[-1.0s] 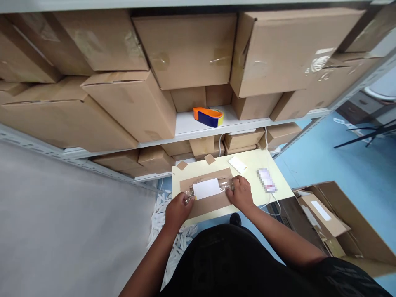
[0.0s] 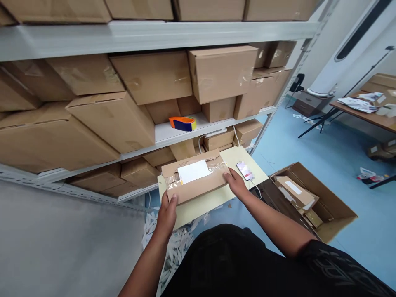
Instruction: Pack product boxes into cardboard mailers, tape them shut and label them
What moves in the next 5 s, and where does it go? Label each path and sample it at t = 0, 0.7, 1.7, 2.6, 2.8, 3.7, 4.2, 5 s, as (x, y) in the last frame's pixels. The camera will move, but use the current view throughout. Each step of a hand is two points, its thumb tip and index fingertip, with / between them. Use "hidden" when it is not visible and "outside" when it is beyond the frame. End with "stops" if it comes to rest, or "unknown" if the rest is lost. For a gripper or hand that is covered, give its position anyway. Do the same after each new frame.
sealed cardboard mailer: (195, 177) (272, 152) (333, 191) (327, 197) stops
white shipping label: (193, 172) (288, 143) (351, 184) (356, 201) (356, 201) hidden hidden hidden
left hand: (173, 194)/(171, 186) (272, 149)/(265, 144) unknown
right hand: (225, 172)/(222, 169) (322, 159)/(313, 158) (389, 209)/(391, 213) (307, 185)/(303, 187) (284, 180)/(280, 181) unknown

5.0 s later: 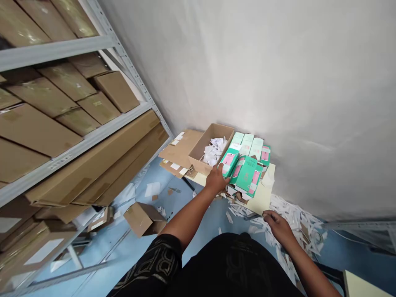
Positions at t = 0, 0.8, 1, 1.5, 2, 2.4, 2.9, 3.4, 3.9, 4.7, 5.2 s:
green product box: (228, 163) (223, 160) (245, 176) outside outside outside outside outside outside outside outside
left hand: (228, 179)/(223, 165) (213, 172)/(212, 161) (228, 188)/(232, 176) (279, 269)/(291, 280) outside unknown
right hand: (264, 215)/(262, 215) (258, 199)/(256, 202) (261, 207)/(255, 202) outside/(325, 284) outside outside outside outside outside outside unknown

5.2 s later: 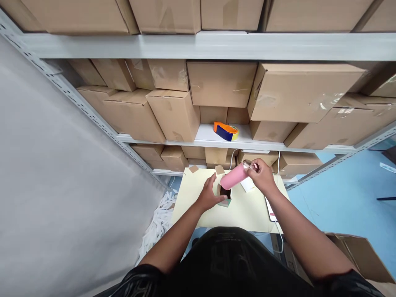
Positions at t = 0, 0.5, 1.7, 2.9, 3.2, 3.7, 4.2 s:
green product box: (225, 196) hidden hidden (225, 198) (226, 196) (231, 192) (231, 191)
pink bottle: (236, 176) (226, 185) (226, 182) (227, 181) (231, 189) (231, 192) hidden
left hand: (227, 198)/(216, 173) (215, 190)/(229, 189) (221, 194)/(222, 186) (222, 190)/(220, 193) (223, 192)/(221, 196) (227, 195)/(224, 193) (228, 189)/(228, 174)
right hand: (245, 169)/(251, 169) (241, 165)/(229, 166) (228, 175)/(229, 169) (235, 173)/(240, 165) (231, 188)/(236, 176) (237, 196)/(239, 187) (235, 199)/(233, 192)

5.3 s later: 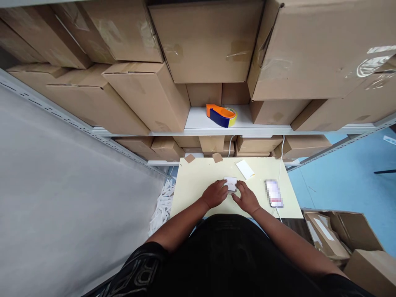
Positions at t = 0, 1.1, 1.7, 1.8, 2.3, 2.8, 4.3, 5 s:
green product box: (230, 185) (194, 165) stops
orange and blue tape dispenser: (221, 116) (221, 116) (221, 116) (219, 116) (248, 154) (243, 187) hidden hidden
right hand: (233, 194)/(234, 185) (192, 176)/(196, 167) (224, 133)/(231, 120) (225, 126)/(230, 115) (252, 170)/(253, 165) (249, 198)/(248, 194) (180, 262)/(185, 243) outside

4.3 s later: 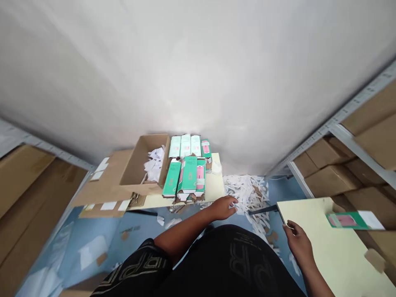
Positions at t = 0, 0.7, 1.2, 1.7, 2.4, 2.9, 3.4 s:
cardboard mailer with handwriting: (106, 179) (106, 179) (106, 179) (106, 181) (44, 174) (58, 182) (173, 203)
left hand: (236, 211)/(238, 204) (171, 211)/(173, 208) (113, 208)/(115, 194) (118, 201)/(124, 190) (23, 216)/(29, 204) outside/(9, 211) (117, 212)/(136, 190)
right hand: (284, 224)/(286, 223) (243, 193)/(242, 191) (185, 183)/(192, 180) (151, 196)/(160, 194) (134, 205)/(142, 203) (131, 184)/(144, 178) (252, 230)/(255, 222)

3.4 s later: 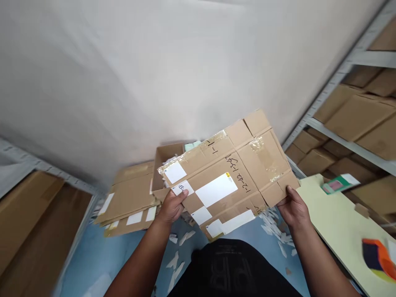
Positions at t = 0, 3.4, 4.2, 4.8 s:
cardboard mailer with handwriting: (228, 176) (355, 182) (361, 188) (364, 190)
left hand: (188, 190)/(188, 178) (321, 172)/(340, 171) (329, 180)/(337, 172) (335, 176)/(336, 174)
right hand: (285, 185)/(283, 183) outside (375, 220)/(375, 213) (373, 217)/outside

